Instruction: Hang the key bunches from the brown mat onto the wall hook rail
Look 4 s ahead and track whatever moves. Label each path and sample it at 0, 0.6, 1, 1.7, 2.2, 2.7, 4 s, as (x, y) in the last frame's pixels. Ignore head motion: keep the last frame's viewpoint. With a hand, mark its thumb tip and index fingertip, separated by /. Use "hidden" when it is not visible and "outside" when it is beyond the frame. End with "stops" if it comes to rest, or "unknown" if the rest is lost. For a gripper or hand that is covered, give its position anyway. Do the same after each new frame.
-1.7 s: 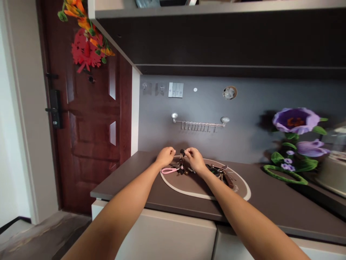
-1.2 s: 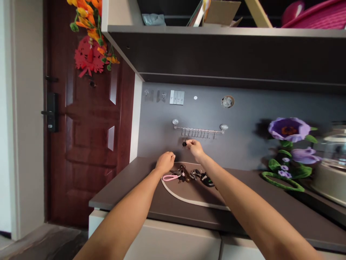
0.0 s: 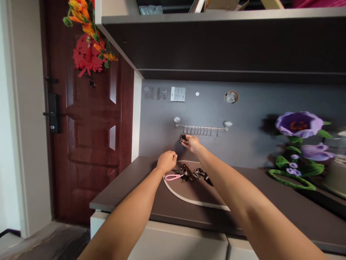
silver key bunch: hidden hidden hidden (179, 172) (178, 169) (179, 165) (185, 164)
left hand: (176, 156)/(176, 158) (178, 160)/(179, 161) (180, 166)/(180, 167) (179, 167)/(179, 169) (178, 162)/(178, 164) (178, 156)/(178, 158) (184, 156)/(183, 158)
right hand: (185, 137)/(185, 136) (188, 144)/(189, 142) (190, 159)/(188, 156) (187, 166)/(184, 165) (186, 165)/(184, 164) (186, 163)/(183, 161) (188, 159)/(187, 161)

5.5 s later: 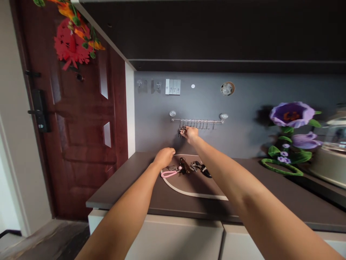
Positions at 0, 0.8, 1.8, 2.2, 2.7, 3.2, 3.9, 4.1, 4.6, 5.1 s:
key bunch with pink loop strap: (170, 173) (170, 173) (170, 173) (170, 172) (170, 170) (173, 165) (176, 155) stops
left hand: (172, 153)/(174, 157) (170, 156)/(171, 159) (174, 163)/(174, 163) (174, 166)/(173, 167) (174, 161)/(172, 163) (173, 152)/(172, 155) (174, 141)/(173, 144) (175, 141)/(173, 144) (177, 141)/(175, 144) (173, 141)/(172, 145)
right hand: (185, 128)/(185, 127) (186, 133)/(185, 132) (183, 154)/(182, 150) (183, 160)/(180, 156) (182, 159)/(179, 156) (182, 159)/(178, 155) (179, 155)/(177, 152) (178, 155)/(177, 154) (179, 153)/(179, 154) (184, 148)/(182, 151)

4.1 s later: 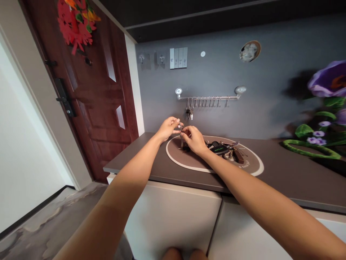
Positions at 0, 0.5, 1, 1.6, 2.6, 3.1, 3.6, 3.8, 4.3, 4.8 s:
key bunch with pink loop strap: (181, 132) (183, 133) (181, 134) (186, 135) (194, 113) (193, 113) (195, 117) stops
left hand: (180, 120)/(179, 123) (181, 119)/(180, 123) (178, 119)/(177, 124) (187, 129)/(184, 133) (184, 133)/(184, 136) (184, 134)/(184, 136) (183, 134)/(183, 137) (182, 134)/(182, 137) (183, 134)/(183, 137) (185, 139)/(186, 140)
right hand: (183, 134)/(183, 132) (184, 131)/(184, 132) (189, 126)/(188, 129) (193, 124)/(193, 126) (200, 106)/(199, 107) (198, 106)/(198, 107) (199, 109)/(198, 110) (199, 109)/(198, 111) (200, 113)/(199, 115) (197, 124)/(196, 123)

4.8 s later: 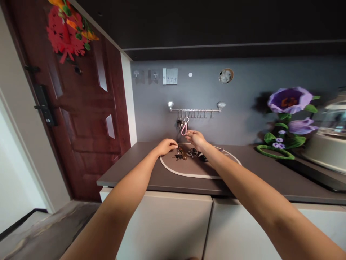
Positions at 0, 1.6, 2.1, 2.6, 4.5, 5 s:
dark key bunch with black heads: (178, 156) (177, 150) (178, 148) (179, 147) (190, 123) (190, 124)
left hand: (177, 147)/(178, 148) (178, 142)/(175, 144) (177, 139)/(175, 141) (178, 140)/(177, 142) (177, 146)/(178, 150) (178, 146)/(177, 150)
right hand: (187, 134)/(187, 132) (180, 147)/(178, 146) (179, 143)/(177, 144) (180, 142)/(179, 144) (191, 118)/(191, 118) (190, 120)/(190, 121)

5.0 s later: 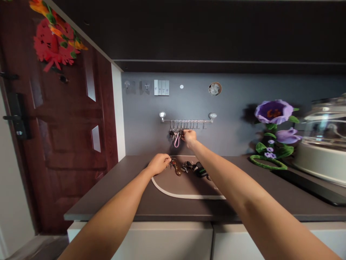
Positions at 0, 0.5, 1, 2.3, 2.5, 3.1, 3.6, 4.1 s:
key bunch with brown pendant: (176, 168) (176, 168) (176, 168) (175, 166) (176, 167) (176, 166) (170, 159) (173, 166)
left hand: (170, 159)/(170, 164) (170, 160)/(170, 164) (170, 160)/(170, 163) (169, 165)/(169, 167) (165, 163)/(166, 166) (165, 152)/(166, 155) (163, 146)/(163, 149) (163, 145)/(163, 150)
right hand: (183, 131)/(183, 132) (183, 132)/(182, 133) (182, 138)/(181, 136) (178, 159)/(174, 157) (178, 159)/(175, 156) (175, 159)/(174, 157) (172, 157)/(171, 154) (170, 160)/(171, 157)

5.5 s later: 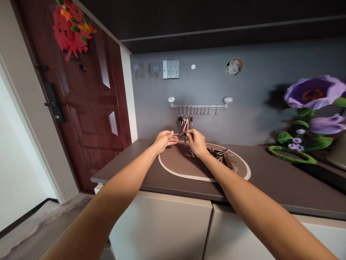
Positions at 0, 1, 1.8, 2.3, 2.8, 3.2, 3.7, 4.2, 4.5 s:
key bunch with brown pendant: (188, 144) (182, 145) (183, 141) (194, 127) (193, 124) (193, 126) stops
left hand: (174, 131)/(173, 135) (182, 137)/(182, 137) (180, 135)/(179, 135) (180, 141)/(181, 142) (180, 141)/(181, 143) (179, 142)/(181, 144) (179, 146)/(181, 147) (181, 150)/(181, 148) (188, 150)/(187, 151)
right hand: (188, 134)/(186, 134) (185, 136)/(184, 137) (187, 132)/(187, 136) (198, 114)/(198, 119) (199, 112)/(199, 114) (198, 115)/(198, 117) (196, 117)/(197, 120) (199, 126)/(201, 125) (199, 134)/(199, 133)

